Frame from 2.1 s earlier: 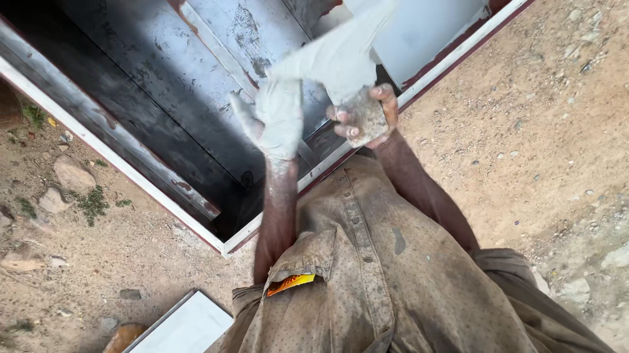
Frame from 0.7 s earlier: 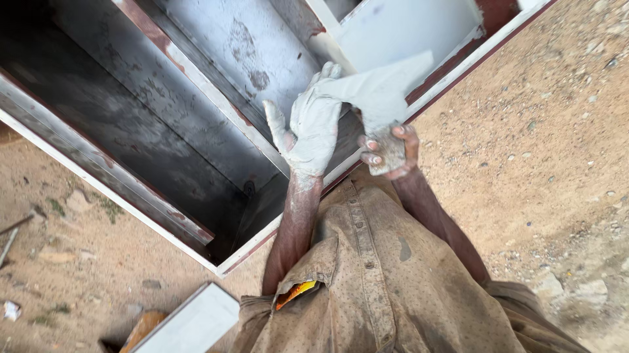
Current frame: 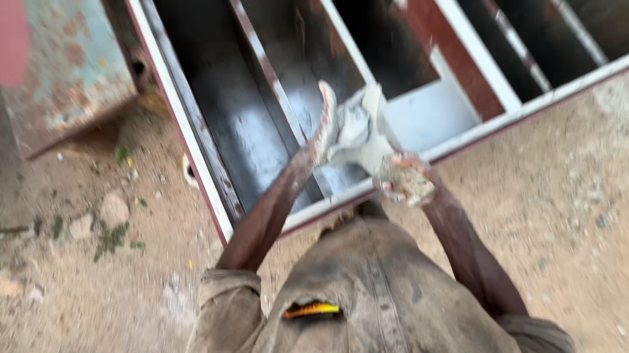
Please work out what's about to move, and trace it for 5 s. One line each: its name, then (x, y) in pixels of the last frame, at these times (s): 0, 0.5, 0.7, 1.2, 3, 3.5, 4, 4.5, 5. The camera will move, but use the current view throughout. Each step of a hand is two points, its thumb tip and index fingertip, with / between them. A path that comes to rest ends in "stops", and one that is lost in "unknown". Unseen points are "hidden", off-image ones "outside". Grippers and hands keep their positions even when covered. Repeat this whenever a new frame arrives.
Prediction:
wide putty scraper: (371, 147) (360, 175) (369, 181) (374, 104) hidden (426, 96) (435, 97) stops
lump of grey putty: (352, 126) (349, 154) (360, 165) (351, 109) (327, 159) (321, 162) stops
left hand: (317, 87)/(369, 82) (254, 76)/(312, 34) (296, 82)/(364, 76) (323, 99)/(364, 90) (310, 134)/(336, 145) (302, 136)/(326, 149) stops
right hand: (408, 159)/(378, 154) (396, 168)/(362, 206) (403, 177)/(369, 196) (385, 149)/(388, 103) unknown

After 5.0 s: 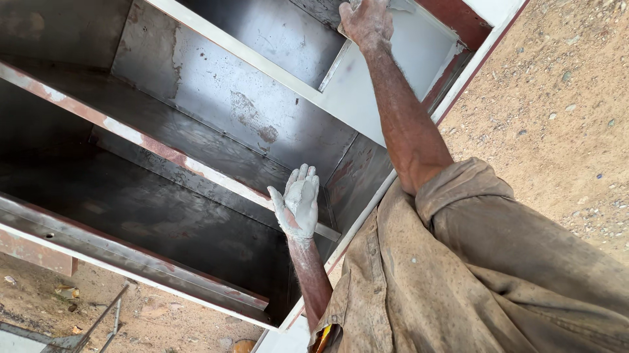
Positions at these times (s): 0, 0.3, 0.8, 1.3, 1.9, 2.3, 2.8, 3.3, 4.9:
wide putty scraper: (391, 6) (389, 6) (357, 48) (342, 203) (368, 227) (431, 202) (447, 198) (539, 101) (455, 38)
lump of grey putty: (301, 196) (304, 194) (291, 174) (311, 223) (339, 191) (382, 214) (432, 147) (356, 193) (315, 197)
left hand: (267, 189)/(296, 168) (270, 190)/(299, 170) (255, 173)/(282, 145) (269, 211)/(329, 182) (277, 210)/(323, 158) (345, 230)/(378, 165) (404, 148)/(438, 98) (327, 169)/(367, 147) (285, 173)/(318, 154)
right hand: (341, 3)/outside (335, 0)/outside (360, 58)/(357, 41) (373, 207)/(351, 190) (392, 249)/(382, 220) (454, 227)/(447, 203) (484, 224)/(470, 206) (539, 106)/(542, 71) (425, 57)/(467, 27)

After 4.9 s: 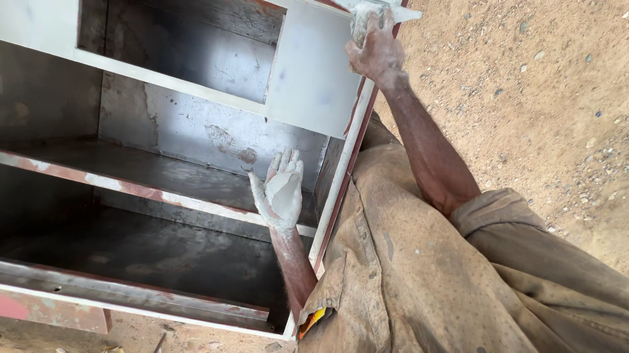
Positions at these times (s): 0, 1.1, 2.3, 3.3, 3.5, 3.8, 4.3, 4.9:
wide putty scraper: (371, 14) hidden (391, 86) (376, 35) (373, 25) (367, 6) (329, 2) (435, 72)
lump of grey putty: (284, 192) (290, 191) (293, 107) (293, 173) (292, 167) (286, 169) (288, 183) (359, 110)
left hand: (247, 175)/(279, 152) (255, 175)/(286, 153) (234, 102)/(275, 50) (253, 161)/(280, 137) (251, 156)/(281, 129) (243, 159)/(272, 130) (245, 171)/(271, 144) (307, 90)/(360, 60)
right hand: (351, 38)/(379, 1) (345, 16)/outside (402, 121)/(396, 82) unknown

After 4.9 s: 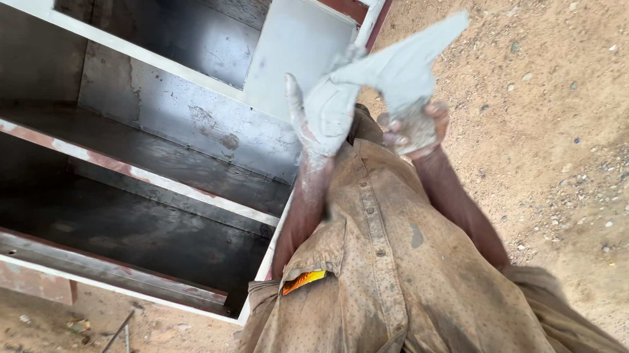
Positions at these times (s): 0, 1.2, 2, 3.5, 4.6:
wide putty scraper: (405, 78) hidden (399, 104) (380, 144) (309, 311)
lump of grey putty: (331, 108) (306, 157) (327, 178) (352, 135) (329, 320)
left hand: (280, 81)/(337, 58) (269, 134)/(302, 111) (284, 177)/(322, 132) (274, 222)/(284, 157) (317, 343)/(296, 320)
right hand: (436, 111)/(405, 112) (413, 10)/outside (421, 123)/(407, 103) (423, 98)/(409, 155) (319, 298)/(319, 316)

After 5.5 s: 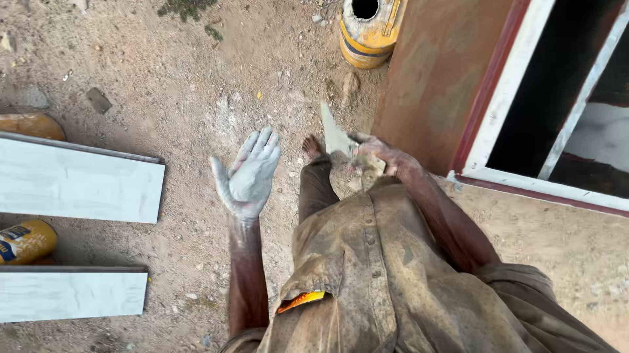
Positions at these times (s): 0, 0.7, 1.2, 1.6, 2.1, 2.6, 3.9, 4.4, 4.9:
wide putty scraper: (341, 143) outside outside outside outside outside outside outside outside
lump of grey putty: (251, 180) outside outside outside outside outside outside outside outside
left hand: (207, 160)/(257, 133) outside outside outside outside outside outside outside outside
right hand: (355, 152)/(344, 138) outside outside outside outside outside outside outside outside

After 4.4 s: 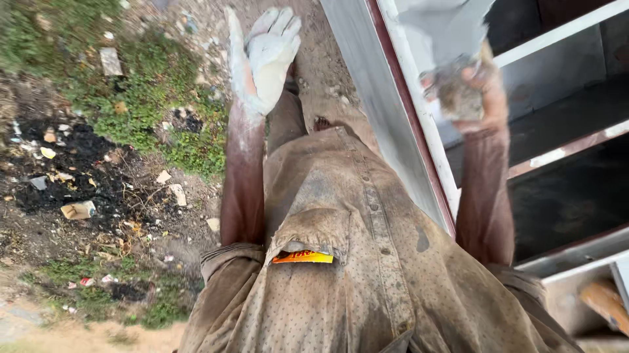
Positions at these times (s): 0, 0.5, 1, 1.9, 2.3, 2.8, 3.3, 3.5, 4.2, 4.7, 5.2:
wide putty scraper: (454, 34) (429, 14) (421, 16) outside (433, 2) (419, 9) outside outside (401, 10) outside outside
lump of grey putty: (270, 61) (277, 90) (280, 91) (277, 84) (275, 91) (272, 89) (282, 73) (300, 55) outside (264, 27) (296, 14)
left hand: (228, 24)/(271, 13) (247, 58)/(282, 57) (252, 61)/(288, 59) (246, 55)/(281, 52) (244, 60)/(280, 57) (240, 62)/(276, 59) (251, 43)/(290, 39) (266, 20)/(303, 21) outside (221, 0)/outside outside
right hand: (467, 78)/(458, 29) (437, 29)/(440, 7) (429, 28)/(431, 6) (433, 31)/outside (441, 25)/outside (426, 23)/(431, 1) (438, 17)/outside (455, 14)/outside (422, 50)/outside outside outside

